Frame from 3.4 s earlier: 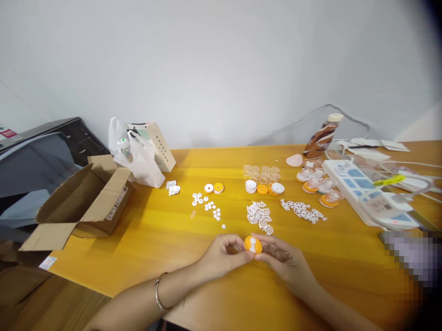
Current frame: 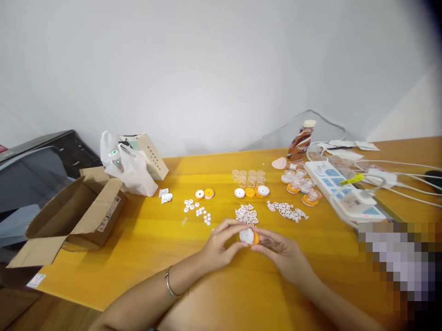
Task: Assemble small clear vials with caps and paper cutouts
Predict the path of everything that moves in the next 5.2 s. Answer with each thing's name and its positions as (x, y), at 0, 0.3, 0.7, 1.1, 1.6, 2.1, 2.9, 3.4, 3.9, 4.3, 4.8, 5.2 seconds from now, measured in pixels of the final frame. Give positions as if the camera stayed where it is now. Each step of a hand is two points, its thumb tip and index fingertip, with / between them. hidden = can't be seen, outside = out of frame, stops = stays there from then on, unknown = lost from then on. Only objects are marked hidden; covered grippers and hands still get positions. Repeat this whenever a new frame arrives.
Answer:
white round cap: (247, 236) (248, 239) (248, 243) (246, 240) (240, 252) (237, 256) stops
small white cutout piece: hidden hidden hidden hidden hidden hidden (268, 204) (263, 221) (252, 233) (255, 228) (250, 233) (247, 227)
left hand: (246, 245)/(251, 227) (248, 249)/(254, 230) (245, 248)/(257, 236) (246, 248)/(256, 233) (239, 258)/(248, 248) (212, 235)/(212, 242) (219, 228)/(217, 247) (234, 227)/(239, 220) (249, 245)/(250, 243) (240, 225)/(241, 215) (238, 225)/(239, 226) (236, 224)/(234, 225)
right hand: (253, 246)/(248, 229) (253, 248)/(248, 230) (251, 249)/(251, 239) (252, 244)/(248, 235) (254, 235)/(254, 230) (296, 224)/(310, 228) (274, 208)/(272, 205) (257, 223)/(259, 222) (249, 234)/(251, 235) (254, 226)/(256, 224) (248, 235)/(252, 234) (249, 232)/(252, 230)

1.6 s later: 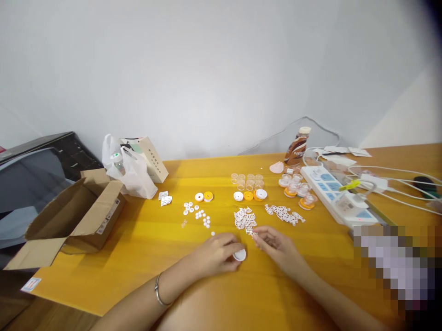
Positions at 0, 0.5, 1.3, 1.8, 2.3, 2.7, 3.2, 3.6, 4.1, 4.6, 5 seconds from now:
small white cutout piece: hidden hidden (266, 207) (261, 224) (251, 236) (253, 230) (249, 235) (246, 230) (247, 234) stops
white printed paper cutout: hidden hidden hidden hidden hidden hidden (237, 223) (239, 226) (244, 232) stops
left hand: (239, 260)/(247, 250) (212, 238)/(211, 244) (219, 231)/(216, 249) (233, 229)/(239, 222) (248, 247)/(249, 245) (239, 228)/(240, 218) (237, 227)/(238, 228) (235, 226)/(234, 227) (242, 233)/(242, 234) (242, 241)/(246, 231) (241, 239)/(246, 230)
right hand: (253, 238)/(252, 233) (293, 226)/(306, 231) (273, 211)/(270, 208) (256, 226)/(258, 225) (248, 236)/(250, 237) (253, 229)/(255, 227) (247, 237)/(251, 236) (248, 234)/(251, 233) (250, 234)/(250, 235) (249, 237)/(250, 236) (247, 240)/(251, 235)

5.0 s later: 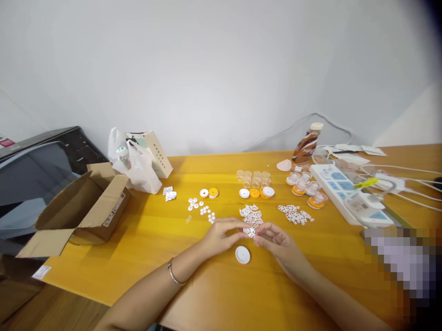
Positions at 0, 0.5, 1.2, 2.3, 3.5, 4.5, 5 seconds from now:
small white cutout piece: (252, 234) (249, 241) (251, 238) (250, 240) (253, 234) (251, 235) (247, 242)
white printed paper cutout: hidden hidden hidden hidden (244, 222) (244, 227) (244, 238)
left hand: (248, 236)/(253, 227) (244, 238)/(253, 236) (252, 236)/(250, 232) (247, 235)/(248, 232) (245, 230)/(245, 232) (244, 229)/(248, 222) (243, 237)/(250, 235)
right hand: (254, 238)/(258, 233) (249, 246)/(257, 239) (253, 239)/(260, 234) (253, 238)/(251, 238) (257, 232)/(257, 231) (252, 238)/(252, 238) (248, 245)/(248, 248)

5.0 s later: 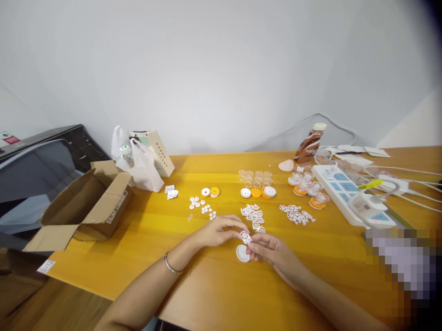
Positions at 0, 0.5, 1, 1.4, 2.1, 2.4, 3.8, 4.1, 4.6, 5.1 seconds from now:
white round cap: (243, 254) (243, 254) (243, 254) (243, 254) (245, 250) (244, 249) (242, 244) (247, 244) (250, 240) (249, 241)
left hand: (244, 236)/(251, 234) (242, 236)/(249, 236) (250, 237)/(250, 226) (253, 233)/(248, 229) (244, 247)/(244, 244) (245, 246)/(244, 244) (241, 242)/(243, 242) (245, 244)/(246, 242) (238, 200)/(239, 189) (244, 177)/(245, 171)
right hand: (249, 244)/(249, 247) (248, 245)/(248, 247) (250, 237)/(251, 243) (251, 234)/(253, 242) (246, 256)/(244, 242) (245, 255)/(245, 243) (245, 247)/(240, 241) (247, 249)/(242, 235) (247, 248)/(247, 234) (250, 249)/(246, 233)

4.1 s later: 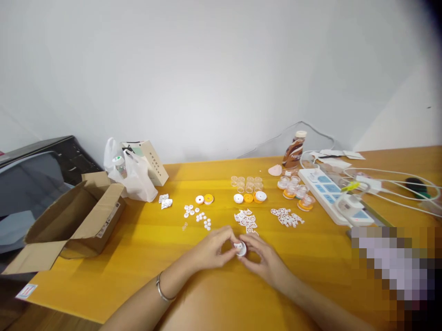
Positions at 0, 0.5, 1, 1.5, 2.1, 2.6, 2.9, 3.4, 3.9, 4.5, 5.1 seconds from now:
white round cap: (240, 249) (244, 245) (242, 246) (245, 232) (243, 217) (248, 218) (249, 221) (247, 222) (245, 219) (247, 218) (248, 221)
small white cutout piece: (239, 248) (244, 245) (242, 245) (244, 231) hidden hidden hidden hidden hidden hidden hidden
white printed paper cutout: (238, 246) (243, 243) (241, 242) (242, 228) (240, 208) stops
clear plastic vial: (235, 181) (235, 181) (234, 182) (226, 179) (237, 200) (242, 205) (244, 206) (241, 207) (239, 204) (243, 206) (243, 208)
left hand: (238, 249)/(239, 248) (230, 206)/(231, 195) (236, 183)/(237, 177) (230, 183)/(230, 169) (243, 212)/(240, 189) (246, 217)/(243, 196) (245, 213)/(252, 192) (242, 212)/(255, 189) (243, 206)/(240, 183) (242, 204)/(239, 178) (254, 221)/(256, 208)
right hand: (241, 255)/(236, 241) (241, 253)/(240, 239) (243, 254)/(239, 238) (246, 238)/(241, 221) (242, 222)/(237, 208) (243, 222)/(244, 212) (255, 217)/(241, 211) (251, 215)/(239, 213) (248, 218)/(240, 209) (251, 213)/(240, 205) (253, 220)/(243, 204)

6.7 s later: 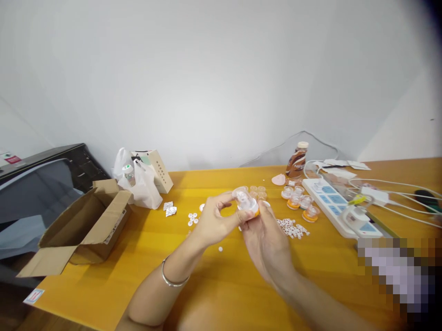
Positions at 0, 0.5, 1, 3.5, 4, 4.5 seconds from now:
orange round base: (252, 212) (247, 208) hidden (294, 215) stops
white round cap: (250, 208) (245, 205) (259, 217) (294, 213) stops
clear plastic vial: (244, 199) (239, 196) (259, 216) (296, 208) stops
left hand: (253, 211)/(255, 204) (249, 208)/(249, 197) (260, 244)/(255, 211) (258, 323)/(267, 294) (188, 224)/(188, 221) (214, 240)/(216, 240)
right hand: (260, 197)/(257, 209) (252, 205)/(250, 198) (254, 217)/(256, 213) outside/(216, 287) (257, 315)/(237, 282) (256, 308)/(241, 275)

